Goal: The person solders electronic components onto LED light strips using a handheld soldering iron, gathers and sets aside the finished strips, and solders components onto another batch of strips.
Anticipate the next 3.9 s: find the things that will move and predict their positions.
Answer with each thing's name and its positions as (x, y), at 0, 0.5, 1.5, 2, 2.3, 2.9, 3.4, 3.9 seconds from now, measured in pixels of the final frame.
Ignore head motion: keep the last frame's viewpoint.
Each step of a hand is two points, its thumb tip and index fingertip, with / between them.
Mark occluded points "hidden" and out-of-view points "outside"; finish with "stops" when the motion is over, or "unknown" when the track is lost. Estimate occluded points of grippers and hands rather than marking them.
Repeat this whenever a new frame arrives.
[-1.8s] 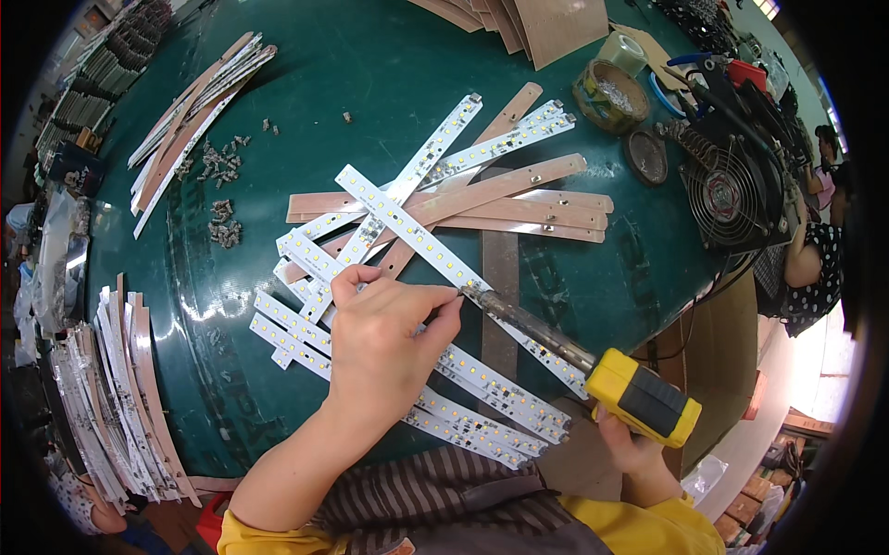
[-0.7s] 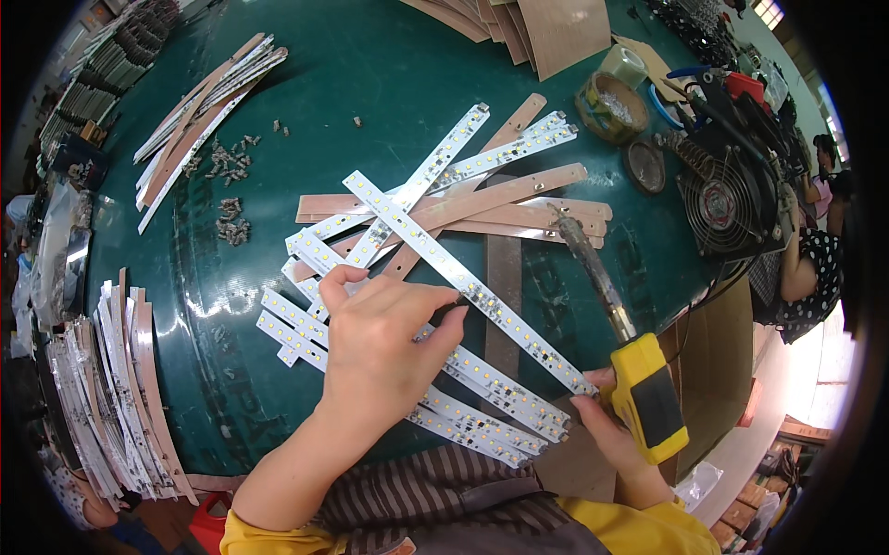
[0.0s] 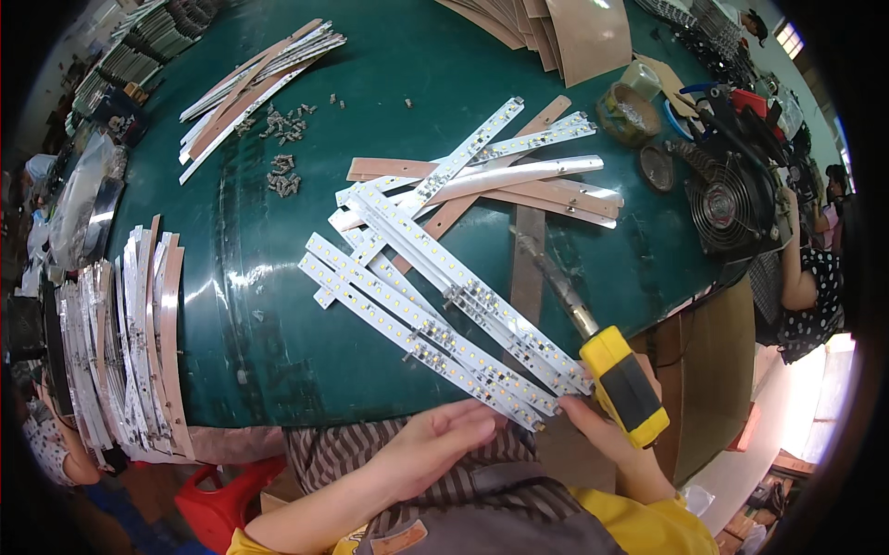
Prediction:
yellow soldering iron gun: (611, 364) (597, 397) (562, 274) (588, 356) (614, 390) (694, 329) (677, 313) (683, 290)
bundle of white LED strips: (444, 316) (431, 336) (411, 349) (405, 366) (397, 381) (159, 408) (256, 90) (260, 81)
left hand: (486, 419)/(502, 398) (520, 403)/(526, 391) (500, 424)/(506, 397) (482, 409)/(495, 371) (482, 405)/(495, 380) (93, 366)/(118, 343) (271, 46)/(279, 57) (272, 55)/(300, 66)
right hand: (562, 402)/(594, 363) (532, 446)/(558, 412) (530, 339)/(567, 297) (522, 415)/(567, 367) (523, 461)/(579, 396) (631, 372)/(656, 329) (640, 344)/(654, 320) (641, 328)/(652, 304)

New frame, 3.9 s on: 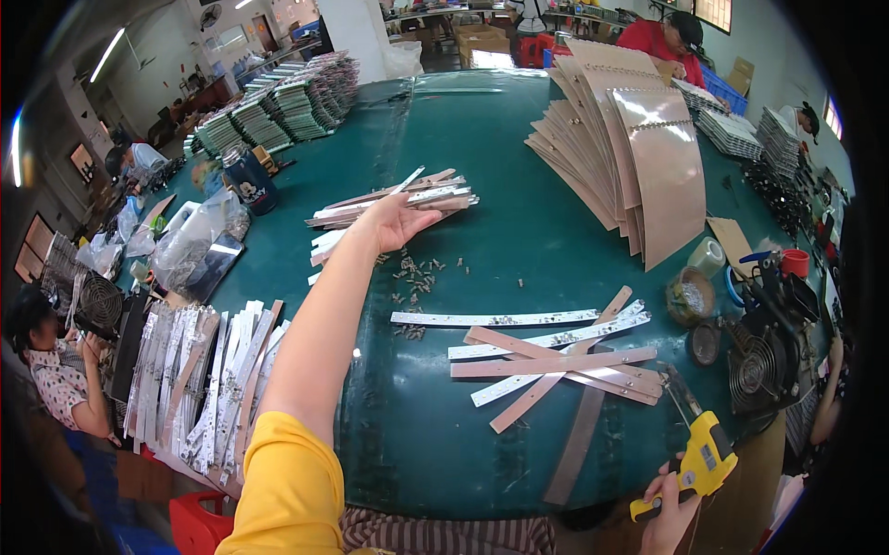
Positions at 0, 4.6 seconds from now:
yellow soldering iron gun: (703, 447) (729, 428)
right hand: (661, 478)/(676, 458) (731, 429)/(726, 412)

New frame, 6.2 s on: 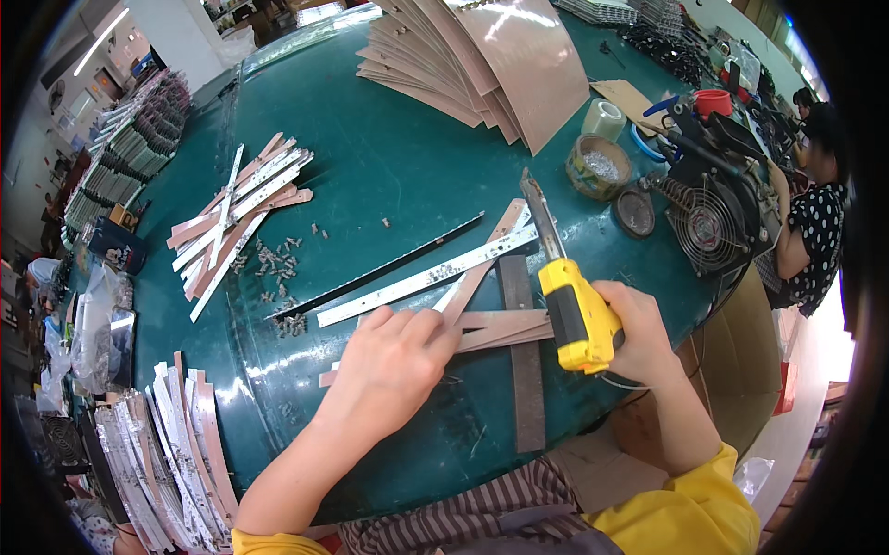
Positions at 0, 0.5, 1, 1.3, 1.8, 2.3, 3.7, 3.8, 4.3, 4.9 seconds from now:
yellow soldering iron gun: (571, 298) (564, 332) (650, 294) (651, 298) (671, 353) (680, 333) (681, 325) (679, 320) (678, 322) (667, 287)
bunch of copper-backed LED strips: (465, 333) (468, 341) (475, 373) (476, 373) (481, 381) stops
white LED strip: (378, 268) (378, 268) (378, 268) (378, 268) (378, 268) (378, 268) (378, 268) (389, 260) (427, 271) (462, 268)
white LED strip: (452, 285) (452, 285) (452, 285) (452, 285) (452, 285) (452, 285) (452, 285) (452, 285) (461, 273) (485, 266)
left hand: (432, 361)/(447, 334) (439, 355)/(456, 321) (452, 389)/(469, 351) (470, 375)/(470, 352) (498, 343)/(496, 334) (510, 354)/(505, 349) (416, 287)/(415, 270) (403, 262)/(397, 244) (466, 268)/(460, 249) (474, 278)/(482, 255)
right hand: (579, 340)/(585, 291) (575, 363)/(584, 319) (596, 365)/(633, 305) (603, 354)/(639, 307) (605, 403)/(641, 371) (620, 386)/(653, 352) (629, 373)/(658, 340) (628, 369)/(658, 337) (630, 369)/(656, 339) (622, 341)/(661, 297)

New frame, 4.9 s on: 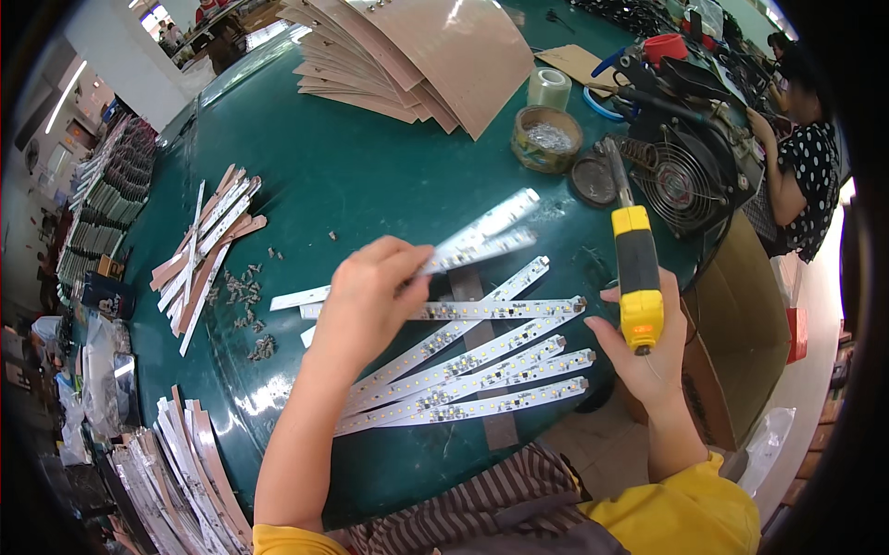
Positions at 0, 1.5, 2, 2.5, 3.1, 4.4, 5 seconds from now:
yellow soldering iron gun: (635, 257) (671, 319) (691, 327) (693, 340) (675, 344) (622, 428) (621, 436)
bunch of copper-backed LED strips: (465, 382) (452, 387) (443, 383) stops
white LED strip: (410, 271) (413, 302) stops
white LED strip: (424, 266) (433, 318) stops
small electronic component: hidden hidden hidden hidden (286, 236) (434, 416) (437, 413)
left hand: (422, 279)/(426, 254) (386, 430)/(423, 409) (410, 440)/(439, 418) (265, 294)/(260, 286) (288, 238)/(280, 231) (429, 425)/(421, 420) (432, 426)/(425, 418)
right hand: (593, 322)/(630, 269) (613, 381)/(637, 335) (636, 381)/(658, 335) (646, 393)/(662, 340) (628, 398)/(641, 349) (586, 471)/(581, 459) (586, 478)/(582, 473)

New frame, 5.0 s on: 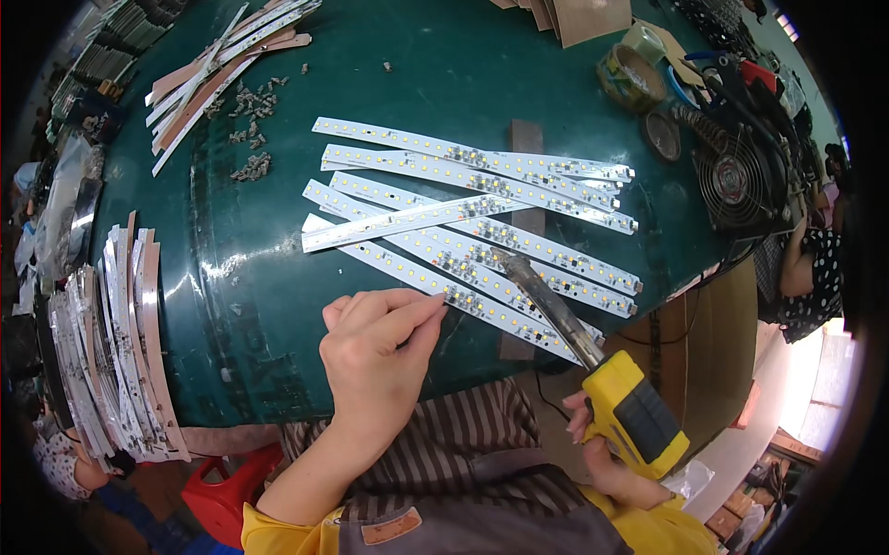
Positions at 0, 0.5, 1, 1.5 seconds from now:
yellow soldering iron gun: (622, 395) (624, 392) (599, 407) (589, 410)
right hand: (574, 432)/(571, 425) (576, 431)/(579, 406) (559, 454)/(558, 430) (555, 453)/(558, 426)

